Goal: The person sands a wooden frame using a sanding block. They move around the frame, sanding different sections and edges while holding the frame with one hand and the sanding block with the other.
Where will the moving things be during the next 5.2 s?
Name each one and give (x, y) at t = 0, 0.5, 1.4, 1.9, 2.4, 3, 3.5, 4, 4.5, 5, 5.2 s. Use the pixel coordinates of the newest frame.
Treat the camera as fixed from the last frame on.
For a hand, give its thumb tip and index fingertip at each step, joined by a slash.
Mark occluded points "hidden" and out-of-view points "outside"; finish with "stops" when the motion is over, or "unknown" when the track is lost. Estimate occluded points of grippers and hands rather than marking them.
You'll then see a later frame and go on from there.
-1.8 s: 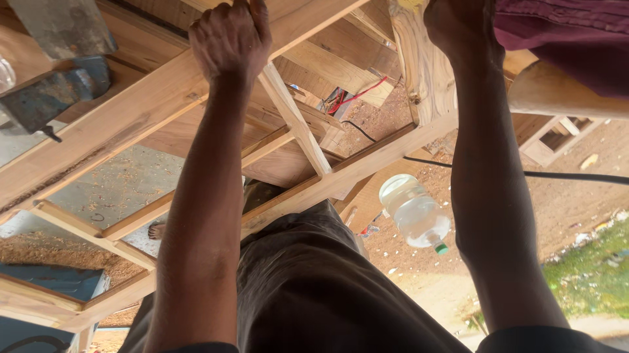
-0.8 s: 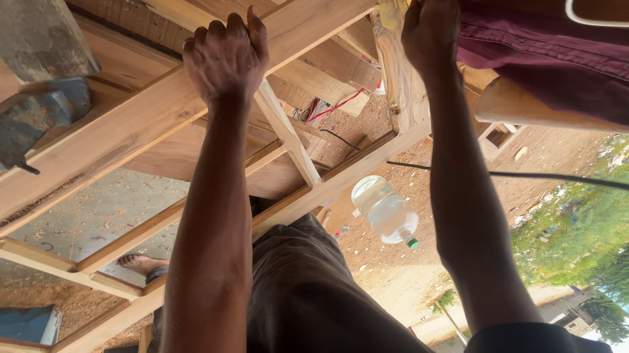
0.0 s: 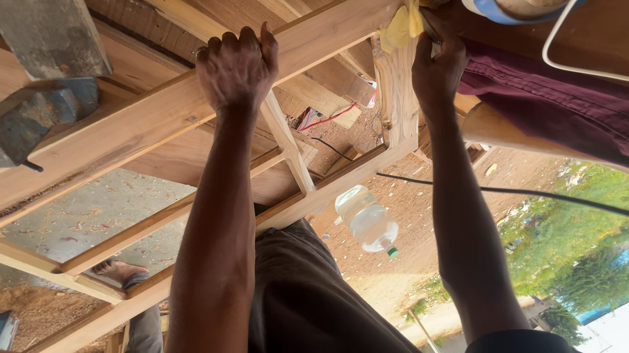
small hand scraper with yellow putty: (421, 22) (382, 42) (411, 51) (396, 37) (396, 35) (396, 31) (394, 25) (395, 23) (395, 21) outside (410, 7)
right hand: (425, 36)/(426, 16) (390, 70)/(382, 33) (420, 30)/(416, 36) (414, 25)/(418, 33) (444, 24)/(444, 24) (434, 31)/(415, 28) (422, 32)/(415, 28) unknown

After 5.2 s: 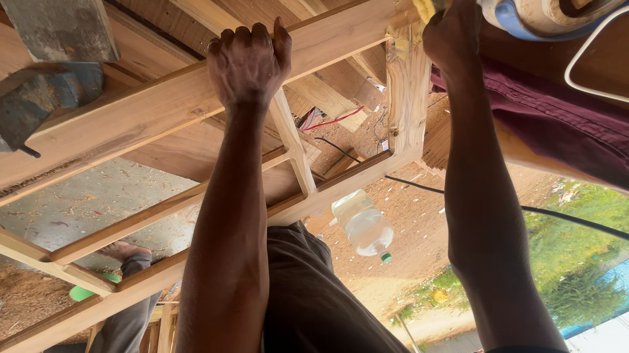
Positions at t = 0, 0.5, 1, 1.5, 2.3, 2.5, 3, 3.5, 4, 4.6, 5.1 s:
small hand scraper with yellow putty: (429, 9) (407, 51) (417, 42) (419, 33) (418, 36) (418, 42) (419, 57) (396, 39) (404, 30) (424, 96) (445, 117)
right hand: (442, 15)/outside (424, 43)/(413, 28) (434, 51)/(424, 34) (419, 49)/(434, 22) (437, 42)/(422, 19) unknown

